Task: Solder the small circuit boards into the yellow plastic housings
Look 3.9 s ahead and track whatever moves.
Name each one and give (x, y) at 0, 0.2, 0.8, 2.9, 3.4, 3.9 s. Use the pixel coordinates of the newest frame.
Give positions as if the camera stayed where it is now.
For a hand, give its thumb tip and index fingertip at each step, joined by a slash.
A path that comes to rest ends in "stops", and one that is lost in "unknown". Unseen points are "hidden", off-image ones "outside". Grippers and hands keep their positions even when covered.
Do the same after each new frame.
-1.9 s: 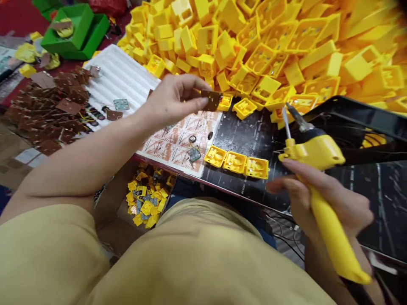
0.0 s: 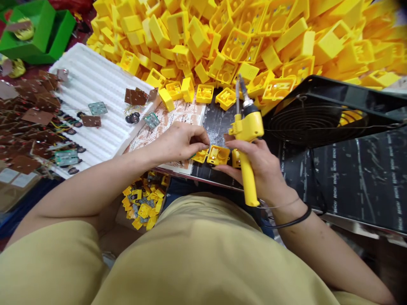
yellow soldering gun: (247, 134) (246, 126) (241, 124) (279, 174) (279, 173) (279, 181)
left hand: (205, 146)/(207, 147) (207, 150)/(210, 151) (209, 152)/(206, 149) (205, 147)/(207, 150) (208, 151)/(208, 155) (205, 153)/(205, 158)
right hand: (218, 165)/(224, 146) (216, 158)/(226, 141) (217, 150)/(223, 136) (280, 188)/(288, 170) (279, 186)/(294, 159) (277, 198)/(285, 178)

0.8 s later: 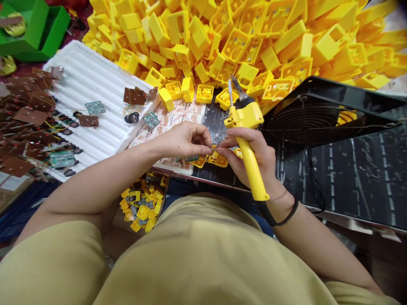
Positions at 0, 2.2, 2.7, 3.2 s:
yellow soldering gun: (245, 124) (281, 173) (283, 172) (282, 180)
left hand: (210, 152)/(208, 149) (207, 147)/(208, 150) (210, 151)/(209, 155) (206, 153)/(206, 158)
right hand: (219, 149)/(226, 135) (282, 187)/(291, 169) (282, 185)/(299, 158) (280, 197)/(287, 177)

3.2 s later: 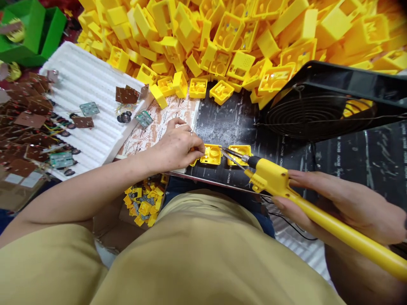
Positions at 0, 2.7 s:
left hand: (198, 151)/(199, 156) (141, 39)/(143, 36)

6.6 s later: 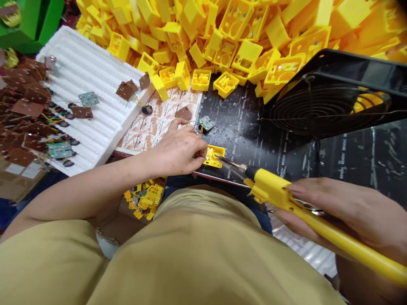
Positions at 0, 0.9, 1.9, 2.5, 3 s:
yellow soldering gun: (273, 190) (277, 185) (324, 145) (250, 110) (253, 112)
yellow plastic housing: (226, 84) (226, 84) (226, 84) (230, 135) (225, 135)
small wired circuit board: (206, 124) (206, 124) (206, 124) (197, 107) (210, 139)
left hand: (201, 155)/(197, 159) (201, 154)/(194, 157) (216, 107)/(207, 106) (199, 112)/(200, 111) (186, 126)/(192, 124)
right hand: (273, 209)/(279, 191) (282, 203)/(294, 197) (273, 173)/(267, 161) (229, 145)/(227, 128) (217, 145)/(231, 128)

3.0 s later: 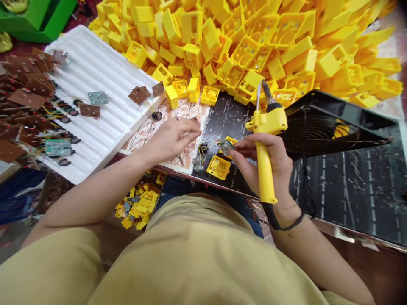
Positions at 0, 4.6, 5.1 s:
yellow soldering gun: (267, 129) (289, 186) (311, 175)
yellow plastic housing: (230, 146) (243, 155) (243, 155)
left hand: (200, 135)/(204, 133) (219, 153)/(217, 154) (223, 150)/(221, 150)
right hand: (230, 155)/(246, 141) (292, 209)/(299, 204) (297, 203)/(341, 175)

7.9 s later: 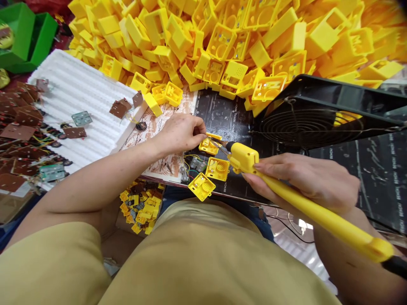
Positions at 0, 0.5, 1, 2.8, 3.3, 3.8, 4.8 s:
yellow soldering gun: (247, 160) (265, 160) (262, 172) hidden hidden hidden (245, 146)
yellow plastic housing: (173, 94) (173, 94) (173, 94) (173, 94) (172, 96) (219, 147) (224, 167)
yellow plastic housing: hidden hidden hidden hidden hidden (202, 139) (204, 160)
left hand: (203, 136)/(203, 138) (202, 135)/(201, 135) (197, 143)/(197, 145) (226, 175)/(231, 154) (178, 112)/(172, 98) (212, 145)/(206, 120) (207, 178)/(195, 146)
right hand: (250, 177)/(261, 175) (267, 172)/(279, 169) (268, 191)/(270, 173) unknown

